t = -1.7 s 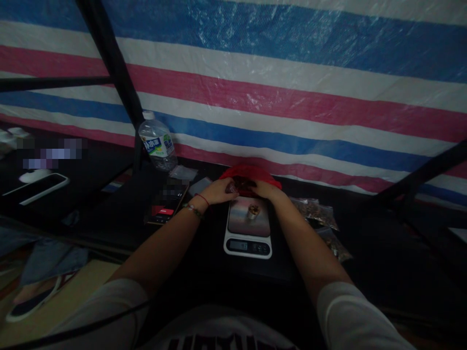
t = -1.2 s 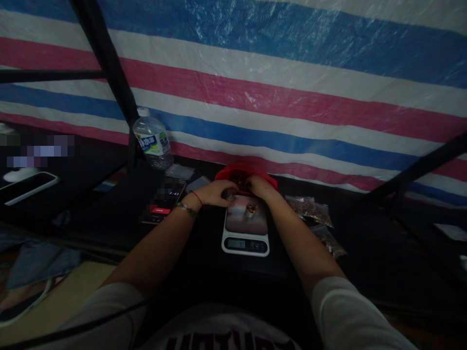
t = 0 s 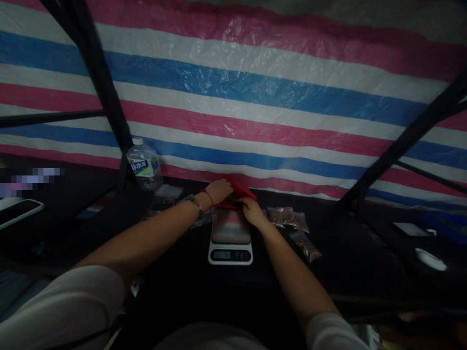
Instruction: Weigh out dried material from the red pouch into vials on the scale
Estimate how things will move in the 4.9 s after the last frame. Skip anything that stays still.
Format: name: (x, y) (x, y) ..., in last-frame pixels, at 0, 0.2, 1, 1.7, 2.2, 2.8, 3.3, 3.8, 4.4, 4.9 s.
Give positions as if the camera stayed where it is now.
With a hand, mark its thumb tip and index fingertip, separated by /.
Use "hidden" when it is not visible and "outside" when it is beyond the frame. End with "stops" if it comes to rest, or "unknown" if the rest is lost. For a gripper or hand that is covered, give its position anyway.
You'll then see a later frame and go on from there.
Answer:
small clear vial: hidden hidden (230, 225) (230, 225) (230, 225) (230, 225) (231, 222) (224, 199) stops
left hand: (229, 193)/(232, 194) (226, 209)/(232, 202) (213, 236)/(214, 209) (212, 234)/(212, 212) (210, 230)/(210, 208) (221, 201)/(223, 201) (229, 229)/(236, 216) (228, 203)/(226, 201) (226, 200)/(225, 200) (226, 201)/(225, 196)
right hand: (245, 205)/(235, 200) (245, 206)/(234, 201) (249, 260)/(247, 247) (248, 265)/(245, 257) (254, 257)/(249, 249) (225, 203)/(221, 199) (228, 201)/(224, 202) (227, 189)/(223, 186) (224, 193)/(219, 196) (228, 191)/(223, 190)

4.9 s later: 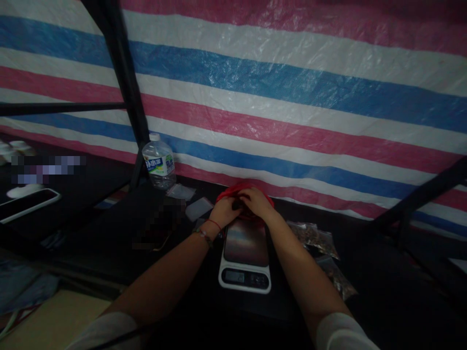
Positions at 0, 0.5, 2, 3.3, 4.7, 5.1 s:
small clear vial: (236, 204) (235, 205) (236, 204) (236, 204) (247, 230) (247, 230)
left hand: (241, 209)/(239, 203) (239, 209)/(239, 202) (237, 209)/(235, 199) (238, 209)/(236, 200) (227, 207)/(221, 214) (216, 221)/(222, 225)

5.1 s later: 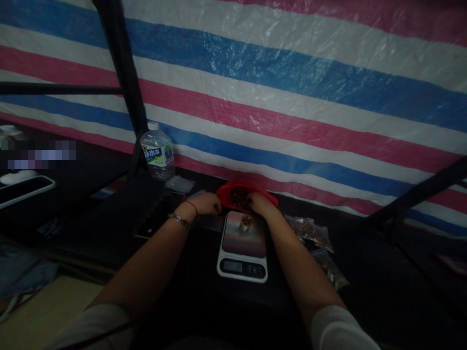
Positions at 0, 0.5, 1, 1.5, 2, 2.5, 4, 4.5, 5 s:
left hand: (215, 214)/(220, 218) (233, 201)/(241, 200) (234, 211)/(240, 212) (245, 231)/(244, 218) (247, 229)/(237, 221) (245, 230)/(240, 223) (240, 215)/(238, 214) (237, 219)/(234, 221) (242, 221)/(235, 223)
right hand: (250, 205)/(244, 203) (247, 200)/(244, 197) (250, 201)/(245, 200) (250, 217)/(244, 220) (245, 222)/(238, 219) (248, 222)/(244, 224) (246, 218)/(241, 219) (245, 223)/(238, 222) (247, 220)/(242, 218)

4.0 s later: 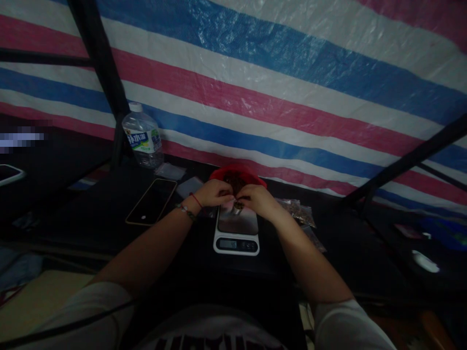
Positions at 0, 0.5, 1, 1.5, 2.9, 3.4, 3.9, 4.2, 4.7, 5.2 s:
small clear vial: (238, 207) (238, 207) (238, 207) (238, 207) (238, 207) (238, 207) (238, 207) (238, 207) (238, 207) (245, 199)
small clear plastic bag: (206, 210) (206, 210) (206, 210) (206, 210) (206, 210) (208, 208) (210, 206) (211, 204) (221, 178) (225, 188)
left hand: (234, 198)/(231, 199) (231, 202)/(228, 205) (235, 204)/(229, 206) (226, 210)/(222, 208) (236, 202)/(240, 201) unknown
right hand: (239, 201)/(234, 202) (238, 206)/(232, 205) (240, 202)/(235, 201) (239, 178)/(234, 179) (258, 193)/(251, 192) (257, 194)/(251, 193) (256, 194)/(250, 193) (256, 195)/(250, 193) (242, 211)/(240, 195) (242, 206)/(242, 195)

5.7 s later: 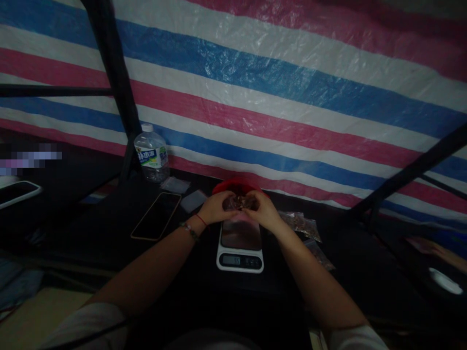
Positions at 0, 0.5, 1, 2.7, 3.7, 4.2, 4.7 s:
small clear vial: (246, 202) (242, 198) (242, 217) (238, 224) (234, 205) (234, 197) (233, 197)
small clear plastic bag: (231, 203) (233, 203) (210, 186) (213, 220) hidden hidden hidden
left hand: (238, 214)/(236, 197) (240, 213)/(237, 195) (217, 189)/(213, 179) (230, 205)/(232, 201) (237, 212)/(236, 209) (239, 202)/(235, 202) (239, 201)/(233, 198)
right hand: (245, 209)/(244, 197) (242, 203)/(235, 191) (245, 223)/(240, 210) unknown

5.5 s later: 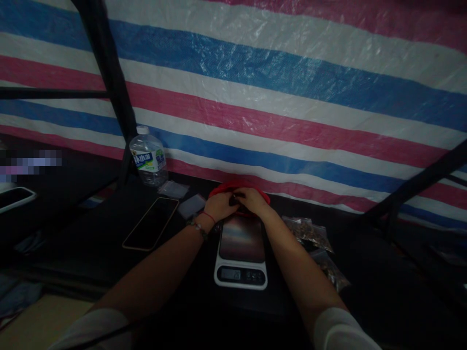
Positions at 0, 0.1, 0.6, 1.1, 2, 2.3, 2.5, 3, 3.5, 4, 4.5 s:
right hand: (237, 197)/(231, 195) (237, 197)/(230, 194) (242, 198)/(234, 194) (241, 207)/(234, 205) (242, 208)/(238, 207) (243, 197)/(236, 197) (239, 199)/(230, 193) unknown

